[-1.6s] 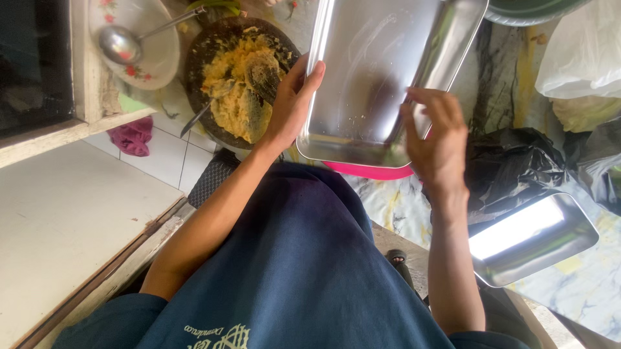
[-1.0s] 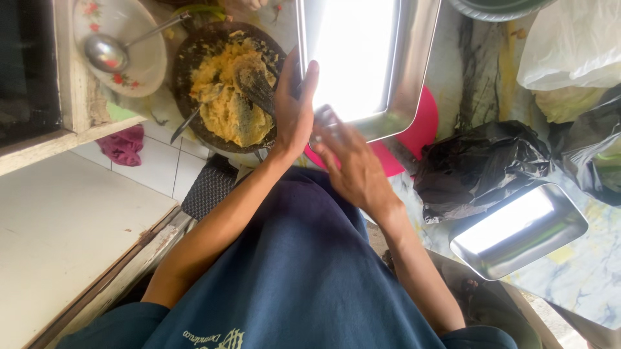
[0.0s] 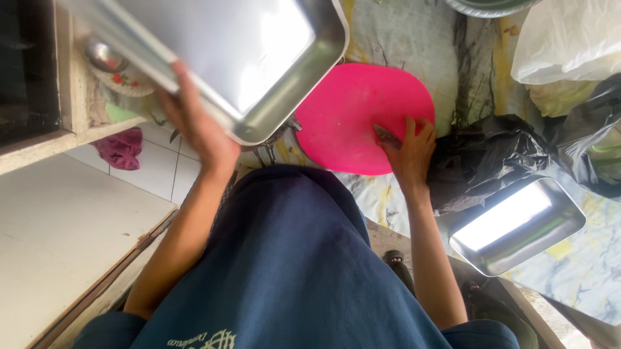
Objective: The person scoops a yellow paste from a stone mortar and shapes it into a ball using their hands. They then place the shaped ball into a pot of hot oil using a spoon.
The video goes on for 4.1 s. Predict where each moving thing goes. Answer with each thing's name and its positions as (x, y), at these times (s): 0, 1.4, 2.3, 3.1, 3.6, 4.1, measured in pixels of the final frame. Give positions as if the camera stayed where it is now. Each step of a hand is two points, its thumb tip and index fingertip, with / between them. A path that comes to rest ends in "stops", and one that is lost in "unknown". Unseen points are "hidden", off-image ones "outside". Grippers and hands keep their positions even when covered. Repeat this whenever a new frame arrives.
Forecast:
rectangular steel tray: (228, 48) (165, 84) (398, 85) (344, 71) stops
round pink cutting board: (364, 118) (390, 105) (494, 35) stops
knife with pink handle: (393, 141) (437, 182) stops
stone mortar: (213, 101) (213, 101) (213, 101) (213, 101) (201, 115) (194, 109)
left hand: (180, 79)/(153, 62) (146, 139)/(134, 126) (363, 94)/(339, 68) (229, 156)/(236, 148) (241, 143)/(245, 137) (231, 134)/(236, 130)
right hand: (382, 144)/(407, 120) (414, 94)/(439, 69) (471, 97)/(462, 91) (349, 76)/(353, 60) (298, 76)/(304, 63) (242, 124)/(234, 107)

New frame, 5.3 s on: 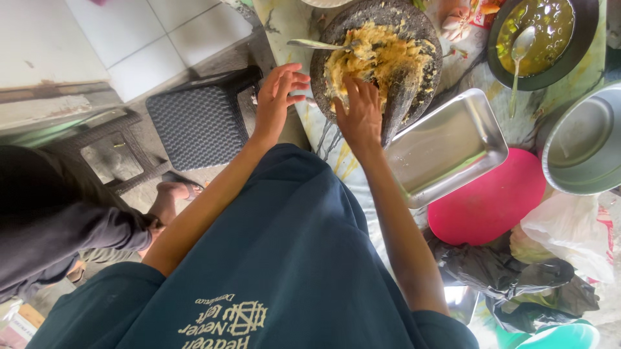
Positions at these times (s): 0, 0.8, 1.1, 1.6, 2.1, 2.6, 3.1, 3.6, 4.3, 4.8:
ball of yellow paste: hidden (368, 92) (361, 90) (355, 86) (362, 91) (356, 92) (368, 84) (351, 88) (356, 89) (343, 91)
left hand: (287, 73)/(300, 68) (310, 70)/(327, 64) (354, 54)/(369, 51) (343, 40)/(377, 28) (367, 38)/(397, 19) (346, 27)/(405, 12) (347, 30)/(404, 13) (341, 21)/outside (354, 20)/outside (342, 16)/outside
right hand: (337, 98)/(348, 77) (377, 92)/(370, 80) (355, 110)/(390, 70) (342, 109)/(375, 63) (359, 114)/(372, 82) (356, 111)/(373, 69) (368, 103)/(372, 72) (338, 128)/(359, 74) (344, 135)/(366, 76) (328, 150)/(353, 91)

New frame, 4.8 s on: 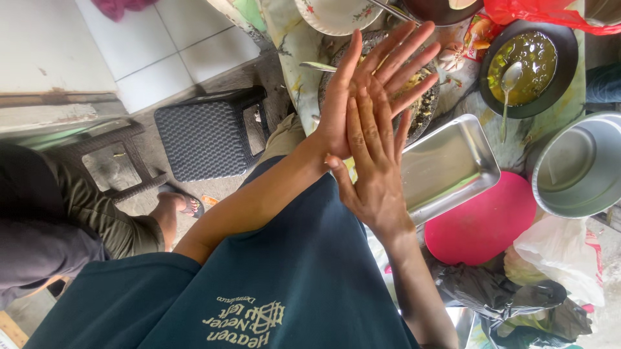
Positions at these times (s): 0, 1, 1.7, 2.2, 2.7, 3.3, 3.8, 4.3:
ball of yellow paste: (346, 103) (325, 104) (243, 132) (250, 130) (326, 120) (346, 118) (352, 135) (348, 115)
left hand: (348, 36)/(406, 25) (310, 36)/(359, 25) (234, 88)/(249, 81) (241, 83)/(255, 78) (315, 58)/(364, 52) (347, 47)/(388, 37) (357, 57)/(412, 54) (348, 52)/(393, 49)
right hand: (331, 155)/(357, 102) (393, 134)/(390, 109) (314, 101)/(326, 76) (335, 127)/(333, 118) (323, 141)/(345, 96) (334, 150)/(359, 102) (343, 148)/(360, 109) (336, 167)/(346, 133)

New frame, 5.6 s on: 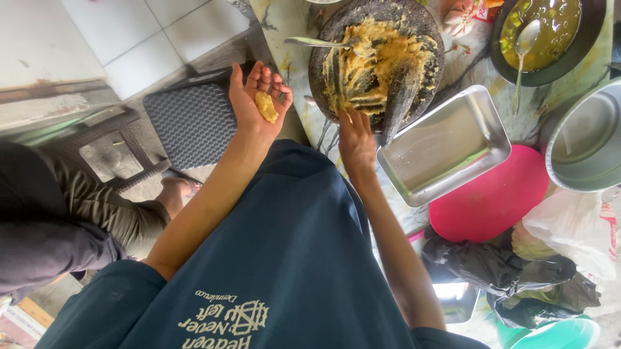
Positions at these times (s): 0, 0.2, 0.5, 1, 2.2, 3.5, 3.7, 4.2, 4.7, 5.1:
ball of yellow paste: (266, 107) (277, 108) (330, 105) (342, 97) (364, 123) (368, 97) (358, 88) (353, 115) (349, 140) (348, 152)
left hand: (236, 62)/(259, 69) (249, 60)/(275, 65) (312, 48)/(352, 49) (336, 33)/(361, 27) (345, 39)/(392, 44) (339, 31)/(401, 24) (349, 36)/(394, 22) (313, 20)/outside (334, 40)/(400, 47) (319, 81)/(386, 73)
right hand: (345, 124)/(342, 106) (358, 116)/(358, 110) (355, 113)/(366, 81) (345, 158)/(375, 107) (358, 143)/(361, 109) (360, 111)/(371, 79) (329, 156)/(343, 106) (301, 142)/(341, 68) (337, 162)/(342, 130) (361, 175)/(363, 144)

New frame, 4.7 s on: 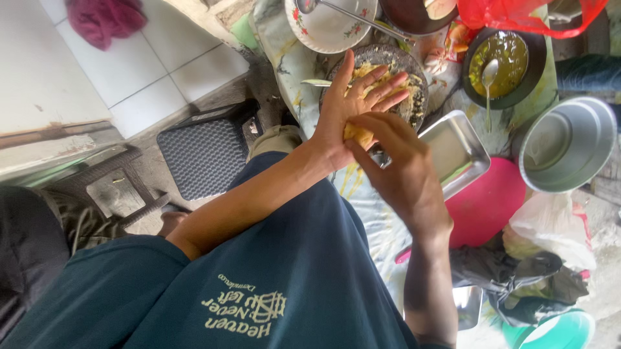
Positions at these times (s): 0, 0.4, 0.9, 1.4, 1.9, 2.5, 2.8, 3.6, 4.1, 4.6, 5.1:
ball of yellow paste: (358, 133) (361, 138) (354, 173) (361, 157) (357, 146) (352, 134) (375, 104) (353, 114) (351, 117) (315, 102) (250, 117)
left hand: (344, 54)/(390, 64) (337, 82)/(384, 80) (331, 120)/(400, 104) (355, 88)/(407, 77) (356, 65)/(414, 42) (330, 54)/(373, 62) (335, 55)/(383, 54) (335, 37)/(399, 26) (328, 46)/(394, 43) (308, 47)/(336, 43) (233, 71)/(256, 66)
right hand: (353, 146)/(357, 119) (378, 150)/(380, 123) (359, 190)/(363, 158) (351, 202)/(367, 162) (361, 128)/(388, 75) (348, 141)/(350, 115) (366, 124)/(375, 87) (349, 152)/(374, 100) (346, 142)/(368, 95) (392, 131)/(395, 110) (328, 107)/(344, 86)

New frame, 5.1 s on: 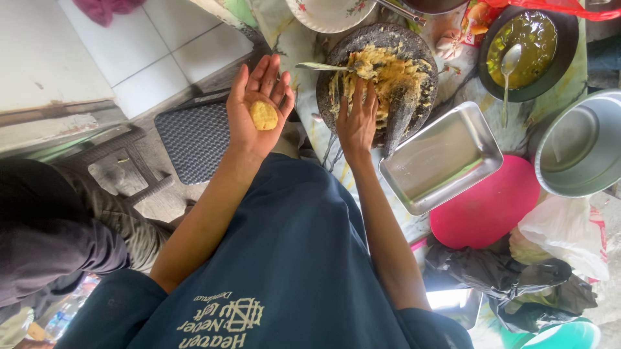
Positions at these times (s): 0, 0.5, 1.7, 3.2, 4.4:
ball of yellow paste: (263, 114) (267, 111) (343, 109) (361, 109) (363, 118)
left hand: (244, 68)/(267, 60) (249, 62)/(272, 55) (333, 53)/(376, 52) (332, 43)/(396, 37) (337, 54)/(367, 60)
right hand: (344, 97)/(362, 74) (360, 106)/(364, 100) (342, 139)/(367, 94) (363, 143)/(385, 104) (357, 128)/(363, 100)

